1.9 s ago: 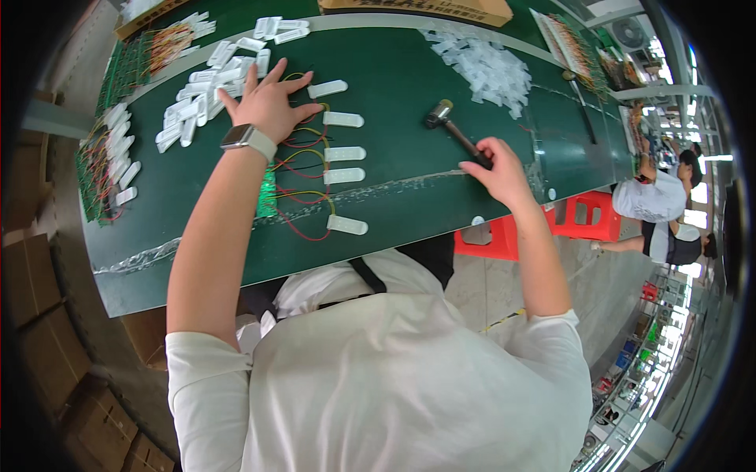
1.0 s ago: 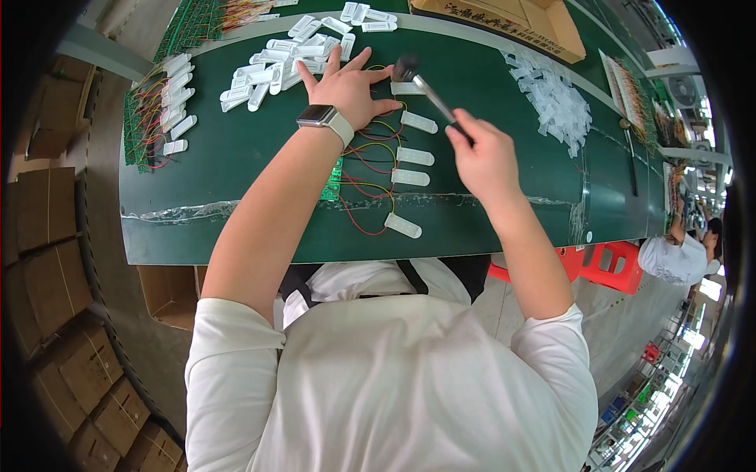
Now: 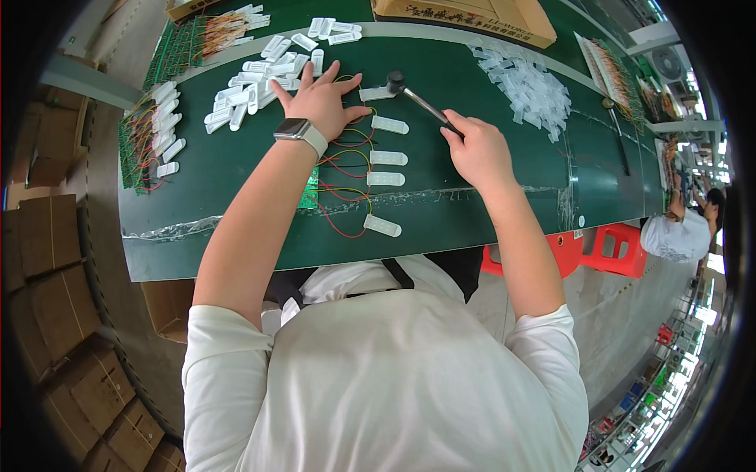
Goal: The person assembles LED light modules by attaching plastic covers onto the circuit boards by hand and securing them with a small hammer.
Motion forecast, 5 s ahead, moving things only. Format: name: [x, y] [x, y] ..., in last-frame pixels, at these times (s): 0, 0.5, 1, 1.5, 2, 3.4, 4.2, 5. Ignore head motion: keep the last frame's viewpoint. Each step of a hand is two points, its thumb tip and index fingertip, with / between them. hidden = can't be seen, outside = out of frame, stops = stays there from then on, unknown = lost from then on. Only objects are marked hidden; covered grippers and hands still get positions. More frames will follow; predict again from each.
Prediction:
small hammer with black handle: [430, 109] [442, 111] [417, 105] [514, 132] [512, 145] [506, 152] [513, 160] [492, 153]
green circuit board with wired, covered LED modules: [311, 183] [311, 183] [311, 183] [314, 150] [245, 140] hidden hidden hidden
green circuit board with wired, bare LED modules: hidden hidden hidden hidden hidden hidden outside [304, 163]
left hand: [366, 112]/[357, 76] [282, 132]/[278, 119] [251, 175]/[250, 164] [321, 158]/[303, 152] [251, 133]/[247, 123] [186, 59]/[179, 72] [190, 2]/[200, 6] [295, 196]/[288, 190]
right hand: [449, 121]/[451, 105] [452, 133]/[453, 114] [429, 127]/[429, 109] [506, 156]/[509, 137] [508, 168]/[508, 154] [503, 176]/[505, 162] [501, 179]/[499, 166] [483, 169]/[484, 158]

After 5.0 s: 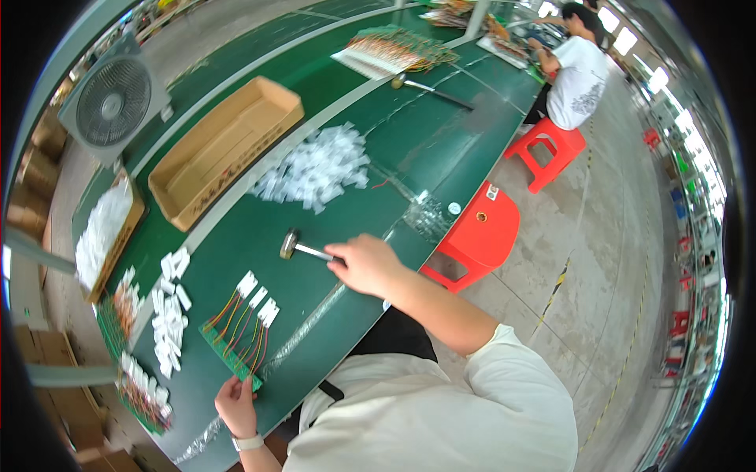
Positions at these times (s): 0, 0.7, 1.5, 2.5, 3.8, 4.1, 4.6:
green circuit board with wired, bare LED modules: [230, 356] [210, 365] stops
white plastic LED housing: hidden hidden hidden hidden [284, 329] [312, 290] [314, 283]
right hand: [334, 264]/[331, 253] [351, 249]/[345, 233] [345, 252]/[340, 234] [329, 189]/[337, 178] [290, 337]/[273, 321] [311, 293]/[308, 283] [327, 286]/[314, 276]

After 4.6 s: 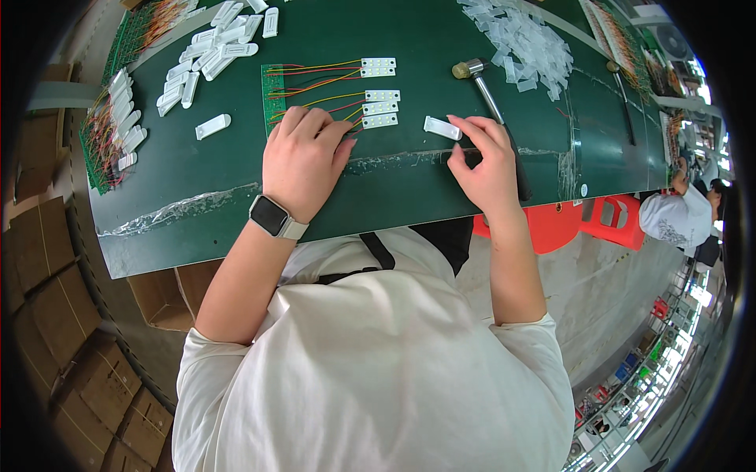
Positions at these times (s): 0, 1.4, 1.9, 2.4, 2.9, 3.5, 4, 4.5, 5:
green circuit board with wired, bare LED modules: [274, 109] [274, 109] [274, 109] [274, 109] [256, 106] [247, 94] stops
white plastic LED housing: [443, 127] [396, 138] [362, 138] [362, 136] stops
left hand: [345, 139]/[343, 129] [330, 136]/[328, 131] [331, 139]/[327, 134] [325, 142]/[325, 139] [334, 142]/[334, 128] [330, 146]/[338, 121] [339, 150]/[339, 122] [342, 158]/[338, 120] [340, 157]/[335, 122]
right hand: [452, 142]/[451, 122] [406, 148]/[404, 125] [381, 148]/[364, 120] [379, 147]/[365, 138] [378, 142]/[366, 135] [375, 140]/[359, 135] stops

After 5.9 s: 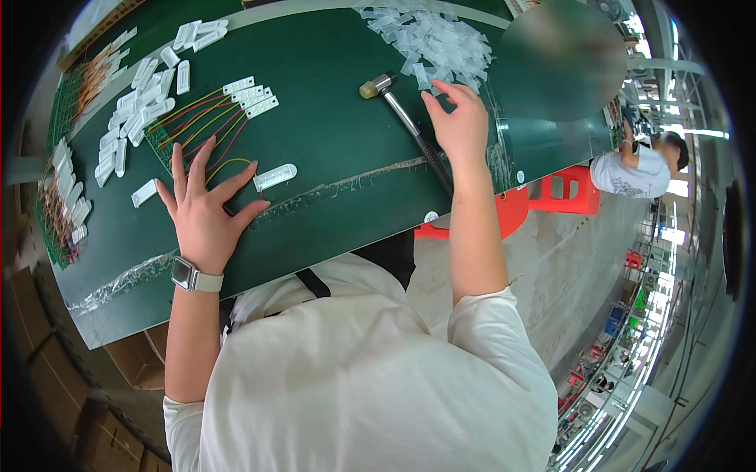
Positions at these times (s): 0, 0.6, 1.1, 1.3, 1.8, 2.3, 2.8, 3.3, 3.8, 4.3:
translucent plastic cover: hidden hidden [428, 69] [430, 68] [350, 151] [331, 152] [286, 170] stops
right hand: [420, 95]/[427, 83] [415, 72]/[412, 54] [417, 75]/[426, 66] [425, 66]/[428, 61] [338, 163]/[338, 145] [323, 169]/[319, 140] [284, 187]/[276, 166] stops

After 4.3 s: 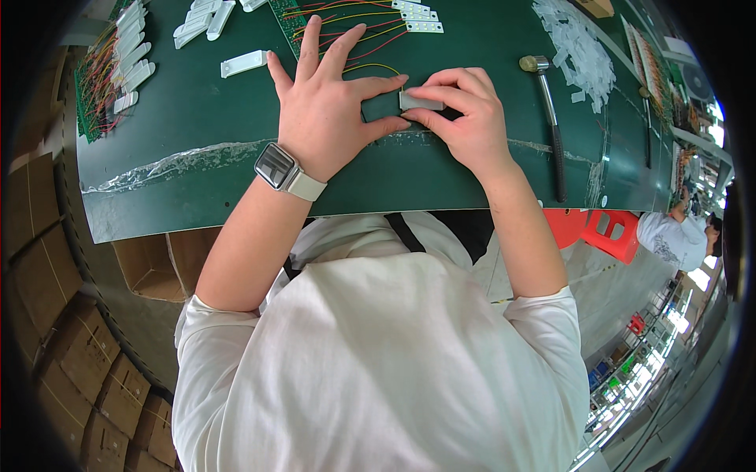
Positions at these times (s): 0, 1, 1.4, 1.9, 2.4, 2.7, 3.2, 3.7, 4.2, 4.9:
translucent plastic cover: [421, 99] [420, 99] [421, 100] [413, 99] [427, 89] [423, 72] [458, 60] [423, 73] [428, 78] [441, 78]
right hand: [408, 114]/[413, 93] [408, 114]/[414, 88] [420, 115]/[423, 88] [422, 111]/[423, 97] [441, 99]/[445, 90] [423, 102]/[423, 80] [463, 64]/[457, 53] [414, 81]/[420, 63] [416, 88]/[429, 71] [436, 86]/[443, 82]

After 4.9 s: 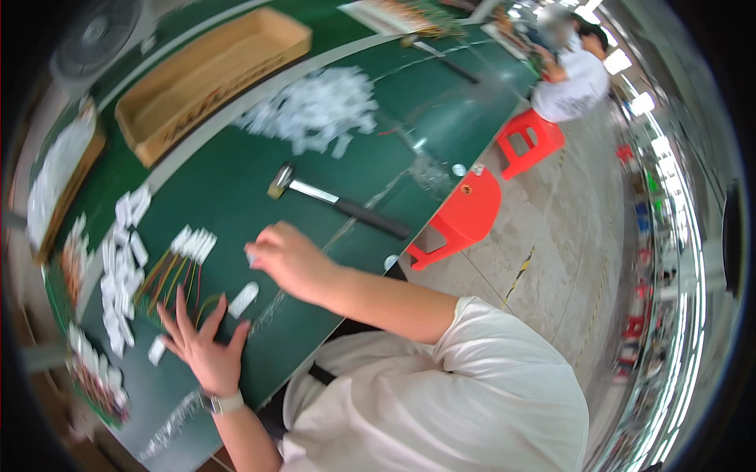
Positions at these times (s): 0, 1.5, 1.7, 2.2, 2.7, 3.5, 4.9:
small hammer with black handle: [337, 202] [337, 202] [337, 202] [337, 202] [337, 202] [326, 255] [360, 189]
translucent plastic cover: [252, 256] [253, 288] [252, 288] [252, 288] [243, 298] stops
left hand: [243, 327]/[222, 298] [260, 313]/[230, 285] [259, 313]/[230, 286] [258, 311]/[229, 284] [254, 317]/[227, 288] unknown
right hand: [256, 263]/[257, 255] [260, 298]/[246, 286] [259, 298]/[244, 285] [259, 297]/[242, 284] [351, 201]/[359, 176] [357, 288]/[356, 272] [393, 216]/[392, 192]

